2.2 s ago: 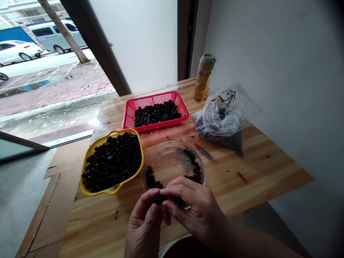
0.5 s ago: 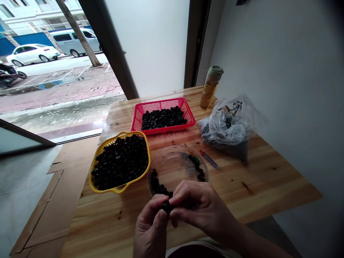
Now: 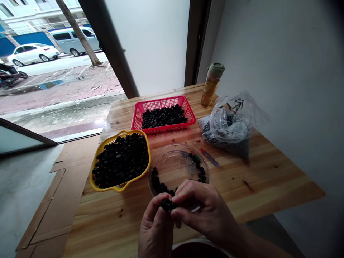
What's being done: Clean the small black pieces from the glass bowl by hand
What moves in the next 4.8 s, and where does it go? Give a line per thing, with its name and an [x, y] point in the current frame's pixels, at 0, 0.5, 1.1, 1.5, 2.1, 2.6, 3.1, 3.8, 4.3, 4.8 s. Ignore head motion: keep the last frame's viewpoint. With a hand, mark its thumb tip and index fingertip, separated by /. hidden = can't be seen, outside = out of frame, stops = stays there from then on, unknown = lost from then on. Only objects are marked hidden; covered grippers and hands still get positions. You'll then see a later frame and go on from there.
right hand: [170, 214]/[175, 209] [169, 213]/[170, 211] [173, 210]/[172, 205] [173, 206]/[173, 201] [173, 203]/[171, 199] [172, 208]/[169, 202] [172, 210]/[171, 204] [172, 210]/[169, 209] [172, 209]/[168, 206] [173, 212]/[170, 211]

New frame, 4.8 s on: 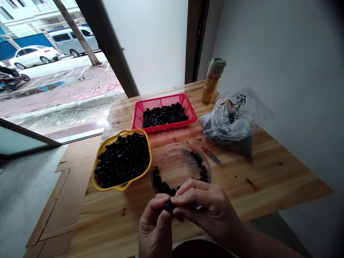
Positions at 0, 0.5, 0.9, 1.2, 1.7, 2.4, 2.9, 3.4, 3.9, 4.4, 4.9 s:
small black piece: [169, 206] [171, 207] [170, 208] [173, 215] [177, 221] [168, 210] [167, 212] [169, 211] [168, 210] [167, 201] [167, 202]
left hand: [168, 209]/[166, 203] [171, 210]/[166, 205] [167, 212]/[165, 206] [167, 217]/[170, 209] [172, 224]/[175, 216] [162, 212]/[162, 205] [163, 214]/[165, 207] [166, 214]/[168, 207] [163, 215]/[165, 205] [162, 203]/[164, 193] [163, 204]/[161, 193]
right hand: [174, 212]/[172, 211] [174, 214]/[171, 210] [174, 216]/[171, 212] [175, 230]/[176, 222] outside/[178, 204] [169, 224]/[169, 212] [169, 225]/[170, 218] [171, 220]/[171, 216] [171, 217]/[171, 211] [171, 208]/[172, 205] [170, 211]/[171, 208]

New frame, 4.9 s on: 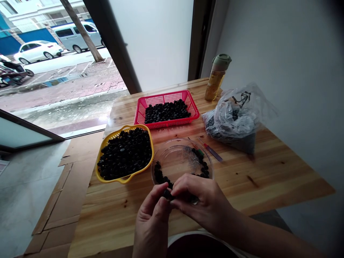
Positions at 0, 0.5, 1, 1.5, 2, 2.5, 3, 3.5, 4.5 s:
small black piece: [168, 194] [166, 199] [165, 195] [165, 192] [168, 196] [168, 197] [170, 207] [173, 214] [176, 214]
left hand: [165, 196]/[162, 186] [161, 198]/[166, 193] [161, 194]/[167, 192] [163, 191]/[169, 189] [166, 200]/[168, 193] [165, 200]/[166, 193] [166, 212]/[167, 206] [168, 217]/[172, 216] [169, 218]/[173, 220]
right hand: [171, 202]/[172, 200] [166, 214]/[171, 206] [166, 201]/[169, 197] [167, 201]/[170, 193] [172, 204]/[175, 197] [171, 204]/[175, 196] [173, 216]/[167, 201] [175, 222]/[162, 212] [179, 220]/[168, 218]

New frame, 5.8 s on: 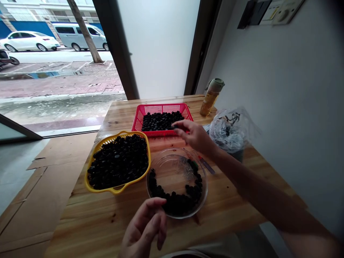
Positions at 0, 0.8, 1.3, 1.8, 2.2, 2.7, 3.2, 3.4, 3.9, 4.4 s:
small round black cap: hidden hidden [206, 168] [191, 177] [183, 182] [183, 182] [181, 184] [182, 186] [185, 179] [185, 182]
left hand: [158, 211]/[165, 203] [168, 176]/[171, 178] [177, 172]/[180, 174] [181, 173]/[182, 171] [179, 184]/[182, 182] [179, 186]/[184, 186] [175, 187]/[181, 185] [174, 189]/[183, 186] [141, 149]/[145, 143] [155, 170]/[158, 165]
right hand: [174, 130]/[171, 127] [176, 195]/[175, 196] [211, 166]/[203, 168] [191, 180]/[184, 175] [183, 186]/[176, 183] [182, 187]/[176, 184] [180, 188]/[180, 184] [179, 193]/[180, 188] [185, 181]/[185, 180] [187, 185]/[183, 182]

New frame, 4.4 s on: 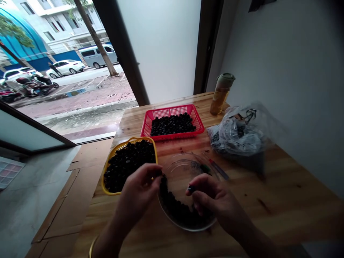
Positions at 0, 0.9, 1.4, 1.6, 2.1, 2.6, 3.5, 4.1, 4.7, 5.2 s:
small round black cap: [191, 189] [189, 198] [187, 198] [182, 199] hidden hidden hidden hidden hidden hidden
small black oval piece: [156, 175] [178, 198] [177, 197] [176, 198] [176, 203] [178, 205] [177, 207] [175, 208] [180, 217] [179, 214]
left hand: [160, 176]/[163, 170] [180, 203]/[180, 196] [175, 198]/[178, 193] [173, 200]/[176, 195] [173, 205]/[177, 199] [176, 207]/[178, 200] [174, 210]/[176, 204] [173, 212]/[174, 206] [178, 219]/[180, 213] [175, 214]/[178, 207]
right hand: [191, 192]/[190, 188] [190, 203]/[189, 196] [188, 201]/[183, 197] [186, 203]/[179, 200] [184, 209]/[176, 204] [184, 210]/[178, 205] [183, 212]/[177, 204] [181, 211]/[175, 207] [183, 230]/[186, 212] [179, 222]/[180, 210]

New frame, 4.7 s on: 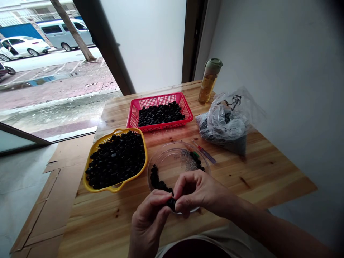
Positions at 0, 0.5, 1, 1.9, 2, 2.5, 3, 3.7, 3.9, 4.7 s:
small round black cap: hidden hidden hidden hidden hidden [187, 160] [208, 169] [195, 169] [192, 169] [181, 172]
left hand: [169, 207]/[171, 200] [166, 203]/[169, 195] [162, 208]/[165, 199] [136, 180]/[141, 173] [141, 180]/[146, 174] [161, 168]/[169, 167] [187, 171]/[188, 175] [176, 165]/[180, 168] [176, 164]/[179, 167] [177, 170]/[177, 170]
right hand: [174, 217]/[177, 199] [171, 209]/[171, 198] [170, 209]/[169, 203] [158, 168]/[154, 171] [157, 171]/[154, 174] [186, 165]/[181, 161] [209, 173]/[201, 169] [196, 173]/[194, 169] [194, 171]/[189, 168] [181, 174]/[178, 171]

